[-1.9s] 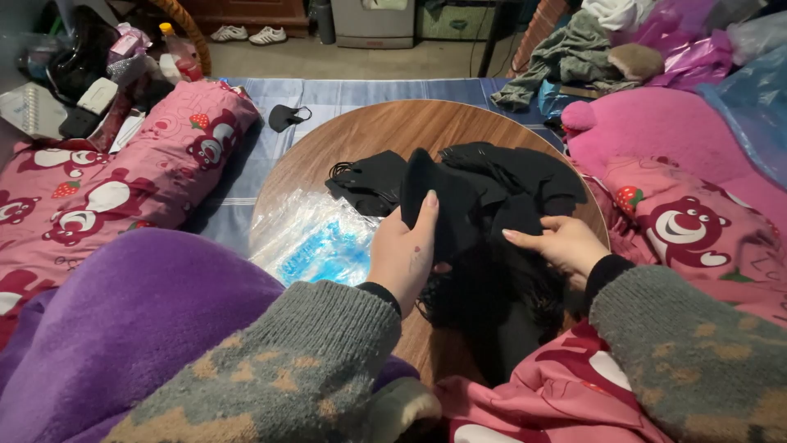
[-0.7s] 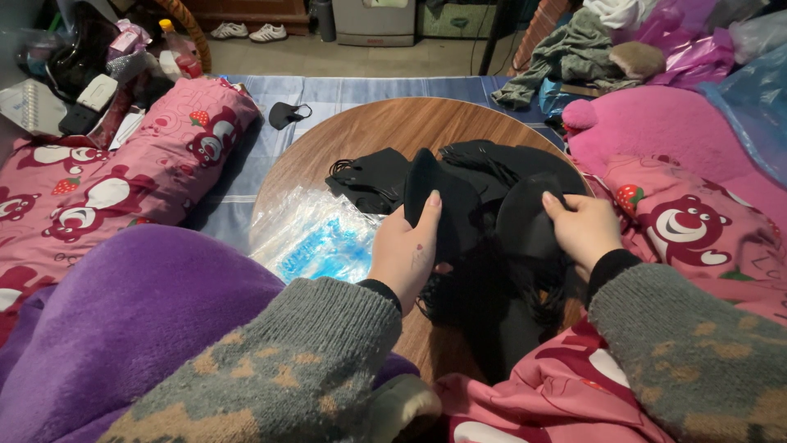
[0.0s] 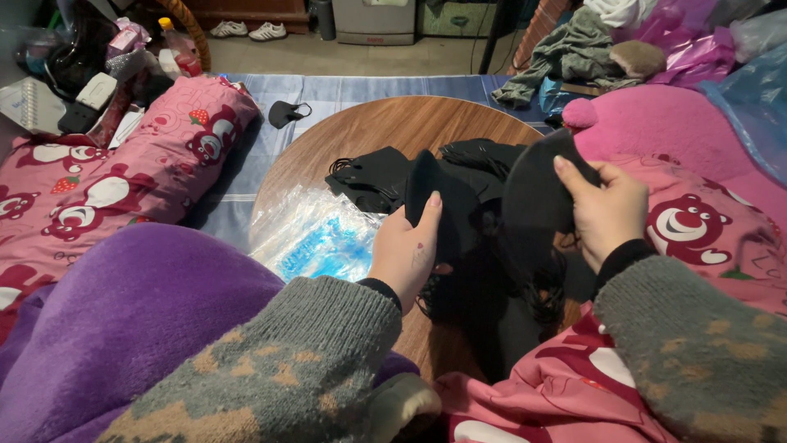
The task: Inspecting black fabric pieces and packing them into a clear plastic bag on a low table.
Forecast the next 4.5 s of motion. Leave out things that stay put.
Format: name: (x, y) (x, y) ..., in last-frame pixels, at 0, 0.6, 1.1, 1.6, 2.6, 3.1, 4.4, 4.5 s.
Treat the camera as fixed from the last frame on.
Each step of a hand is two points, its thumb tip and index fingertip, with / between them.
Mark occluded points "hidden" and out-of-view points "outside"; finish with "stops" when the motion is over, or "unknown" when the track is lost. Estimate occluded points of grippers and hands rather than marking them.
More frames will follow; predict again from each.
stack of black face masks: (443, 212) (429, 206) (451, 219) (467, 222) (471, 224) (472, 223) (473, 216) (473, 215)
black face mask: (541, 197) (485, 206) (473, 217) (472, 220) hidden hidden hidden hidden
left hand: (436, 194)/(448, 213) (428, 172)/(456, 210) (443, 158)/(472, 208) (473, 204)/(473, 224) (476, 245)/(470, 245) (473, 247)/(470, 238) (464, 234)/(461, 232) (465, 233)/(462, 232)
right hand: (557, 161)/(563, 163) (493, 172)/(496, 173) (479, 185)/(483, 191) (478, 188)/(481, 197) (444, 206)/(470, 179) (451, 206)/(473, 173) (458, 207)/(475, 162) (458, 207)/(475, 161)

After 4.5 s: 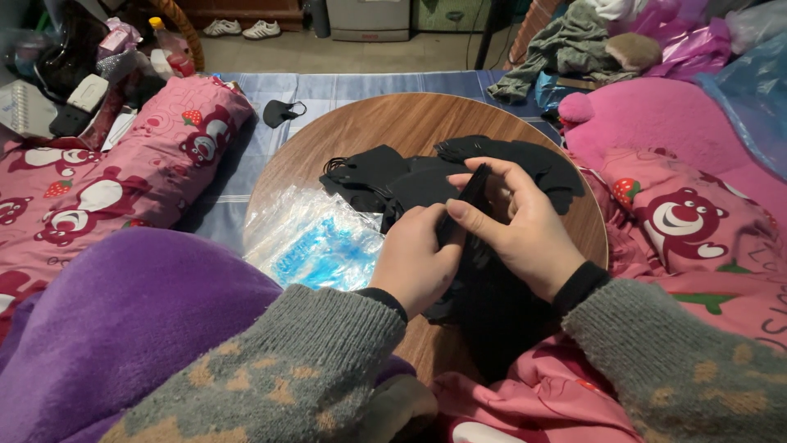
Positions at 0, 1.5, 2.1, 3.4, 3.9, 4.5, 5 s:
stack of black face masks: (466, 214) (466, 215) (465, 216) (464, 211) (464, 227) (441, 202) (440, 203)
left hand: (459, 232)/(456, 231) (457, 228)/(455, 227) (456, 229)/(456, 226) (471, 215)/(469, 235) (481, 232)/(472, 245) (421, 171)/(437, 195) (430, 175)/(444, 203)
right hand: (451, 207)/(468, 159) (456, 203)/(466, 161) (455, 205)/(465, 163) (473, 181)/(469, 156) (462, 184)/(447, 188) (501, 202)/(516, 177) (509, 245)/(537, 220)

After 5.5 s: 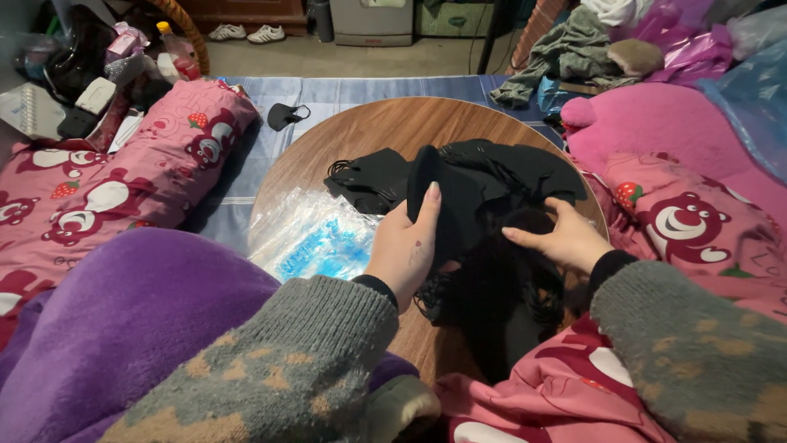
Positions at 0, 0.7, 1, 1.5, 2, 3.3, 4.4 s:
stack of black face masks: (445, 206) (445, 207) (446, 208) (447, 209) (447, 210) (446, 211) (461, 221)
black face mask: (521, 244) (521, 243) (521, 243) (522, 244) (531, 233) (478, 214) (466, 221)
left hand: (442, 179)/(454, 206) (445, 184)/(454, 210) (445, 186)/(454, 213) (446, 187)/(453, 213) (447, 186)/(454, 215) (421, 163)/(464, 212) (480, 198)/(475, 224)
right hand: (506, 234)/(550, 203) (499, 228)/(545, 211) (505, 222)/(549, 212) (506, 233)/(552, 216) (541, 190)/(553, 201) (491, 176)/(498, 174) (467, 195)/(464, 177)

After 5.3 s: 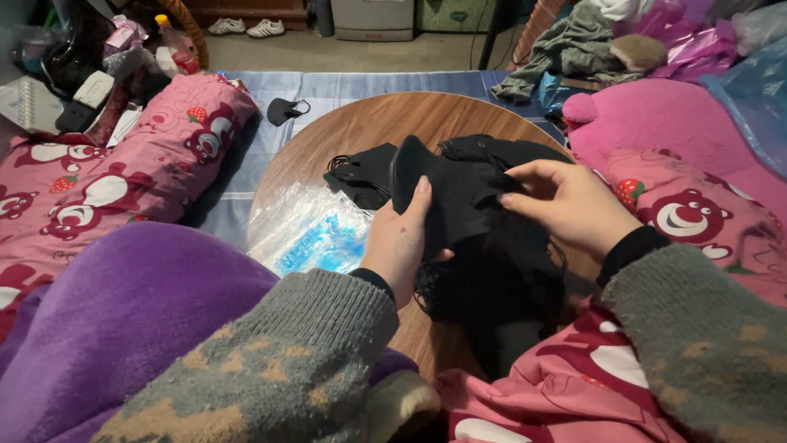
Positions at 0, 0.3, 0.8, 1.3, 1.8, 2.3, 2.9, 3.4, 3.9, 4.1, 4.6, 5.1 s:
black face mask: hidden hidden hidden (516, 243) (519, 242) (521, 236) (530, 230) (537, 224) (537, 221) stops
left hand: (428, 172)/(440, 196) (431, 173)/(441, 197) (439, 173)/(448, 196) (424, 175)/(435, 197) (431, 177)/(438, 201) (438, 176)/(444, 204) (438, 180)/(441, 202) (439, 180)/(442, 203) stops
right hand: (503, 202)/(501, 174) (505, 198)/(504, 175) (508, 201)/(500, 189) (516, 229)/(551, 217) (509, 234)/(543, 219) (494, 237)/(539, 212) (536, 209)/(568, 196) (553, 198)/(575, 193) (556, 188)/(577, 192) (554, 189)/(575, 195) (560, 181)/(571, 194) (562, 185)/(569, 195)

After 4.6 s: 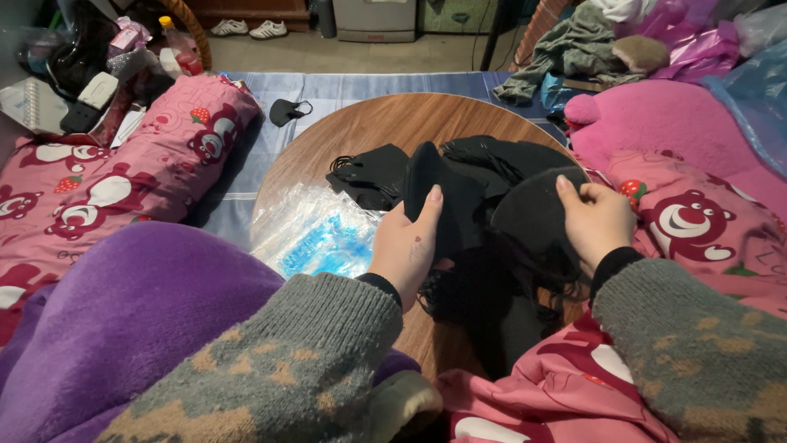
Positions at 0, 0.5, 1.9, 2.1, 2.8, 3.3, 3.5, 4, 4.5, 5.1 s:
stack of black face masks: (444, 203) (445, 202) (457, 199) (447, 198) (452, 210) (471, 214) (471, 214) (470, 200) stops
black face mask: (537, 217) (537, 216) (542, 204) (548, 173) (485, 208) (478, 211) (475, 214) hidden hidden hidden
left hand: (445, 181)/(446, 204) (448, 183)/(443, 203) (455, 197)/(455, 208) (443, 184)/(454, 200) (437, 151)/(477, 203) (486, 203)/(483, 217) (489, 207)/(482, 224) (467, 213)/(460, 201) stops
right hand: (562, 182)/(573, 195) (564, 185)/(571, 196) (584, 161)/(582, 173) (583, 141)/(568, 145) (494, 173)/(502, 171) (483, 182)/(496, 171) (479, 181)/(479, 173) (446, 181)/(474, 148) (455, 189)/(475, 146) (459, 190)/(476, 148)

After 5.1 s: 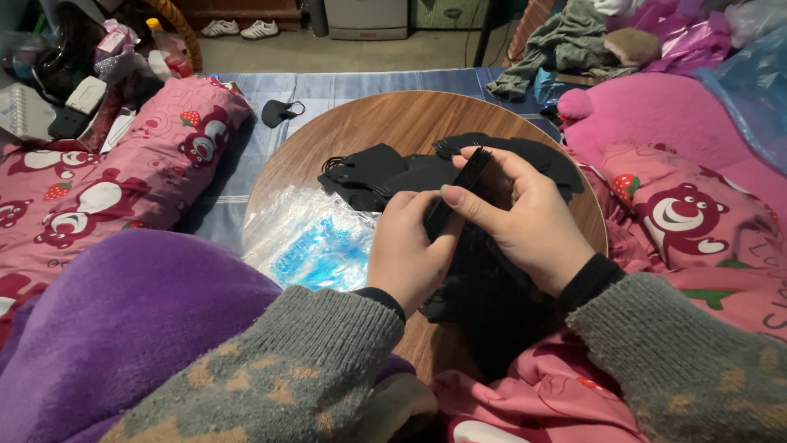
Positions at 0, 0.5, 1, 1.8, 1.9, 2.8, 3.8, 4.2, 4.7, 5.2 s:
stack of black face masks: (459, 197) (458, 198) (458, 196) (457, 196) (457, 196) (448, 193) (429, 210) (439, 210) (445, 219) (465, 218)
black face mask: hidden hidden hidden hidden hidden (525, 233) (531, 211) (550, 141) (475, 206) (468, 216)
left hand: (461, 215)/(452, 200) (460, 215)/(451, 199) (459, 215)/(450, 197) (457, 216)/(447, 196) (456, 215)/(448, 196) (442, 194)/(446, 204) (431, 176)/(429, 213) (429, 186)/(451, 207) (431, 164)/(475, 210) (476, 199)/(481, 224)
right hand: (447, 191)/(464, 148) (445, 192)/(462, 148) (446, 191)/(463, 146) (446, 191)/(461, 149) (446, 192)/(461, 150) (521, 184)/(542, 177) (545, 191)/(562, 190) (585, 119)/(578, 132) (480, 180)/(489, 170) (467, 185)/(482, 152)

